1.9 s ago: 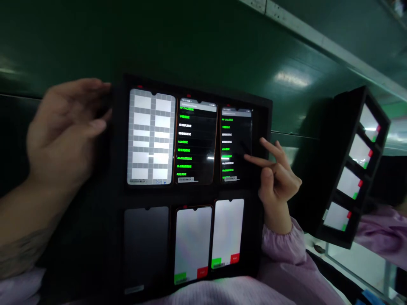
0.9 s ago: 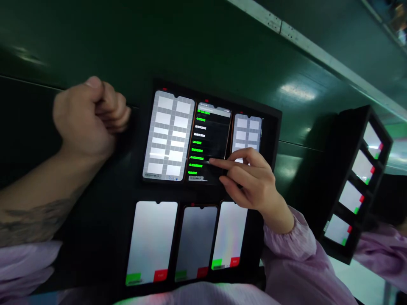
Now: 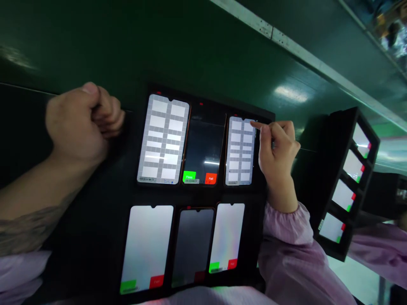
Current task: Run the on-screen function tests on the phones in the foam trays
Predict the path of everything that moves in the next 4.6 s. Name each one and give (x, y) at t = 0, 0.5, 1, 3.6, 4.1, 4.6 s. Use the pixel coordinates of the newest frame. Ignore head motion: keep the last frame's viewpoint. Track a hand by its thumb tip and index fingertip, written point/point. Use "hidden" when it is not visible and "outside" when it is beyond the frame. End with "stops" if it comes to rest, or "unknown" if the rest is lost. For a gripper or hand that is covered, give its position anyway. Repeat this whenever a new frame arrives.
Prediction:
left hand: (93, 73)/(91, 119) (97, 70)/(95, 111) unknown
right hand: (262, 126)/(247, 131) (236, 126)/(228, 131) (235, 174)/(223, 171) (260, 188)/(253, 202) (262, 162)/(249, 161) (257, 134)/(247, 125)

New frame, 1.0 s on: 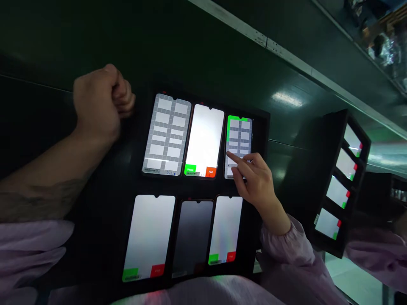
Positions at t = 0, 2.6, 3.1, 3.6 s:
right hand: (234, 167)/(223, 164) (257, 181)/(251, 194) (258, 156)/(247, 156) (253, 130)/(245, 123)

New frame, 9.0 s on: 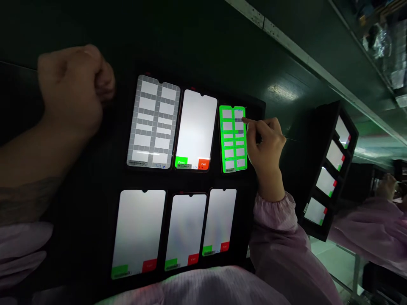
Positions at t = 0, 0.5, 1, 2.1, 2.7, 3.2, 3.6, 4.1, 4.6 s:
right hand: (249, 123)/(239, 130) (248, 135)/(236, 133) (246, 141)/(234, 142) (177, 83)/(183, 105) (141, 77)/(143, 92) (122, 137)/(142, 145) (111, 178)/(138, 184) (128, 183)/(150, 191) (157, 180)/(172, 196)

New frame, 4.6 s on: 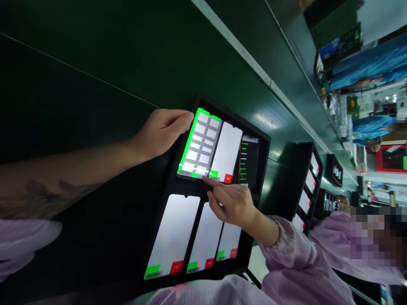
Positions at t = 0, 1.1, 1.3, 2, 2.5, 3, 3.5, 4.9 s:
right hand: (209, 190)/(212, 203) (225, 130)/(216, 129) (225, 125)/(218, 133) (207, 143)/(199, 140) (195, 189)/(199, 196) (202, 174)/(203, 184) (207, 147)/(199, 143) (219, 152)/(210, 156)

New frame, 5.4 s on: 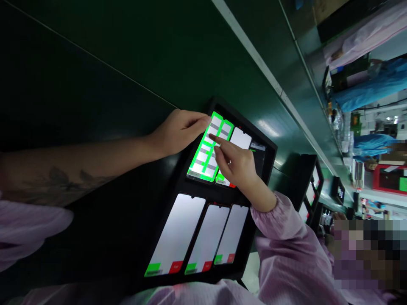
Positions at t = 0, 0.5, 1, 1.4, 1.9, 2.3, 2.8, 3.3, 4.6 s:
right hand: (215, 147)/(207, 149) (215, 135)/(206, 132) (235, 143)/(227, 151) (228, 162)/(220, 167) (219, 168)/(216, 178) (201, 166)/(204, 176) (205, 181)/(208, 191) (223, 182)/(223, 196) (281, 186)/(271, 189)

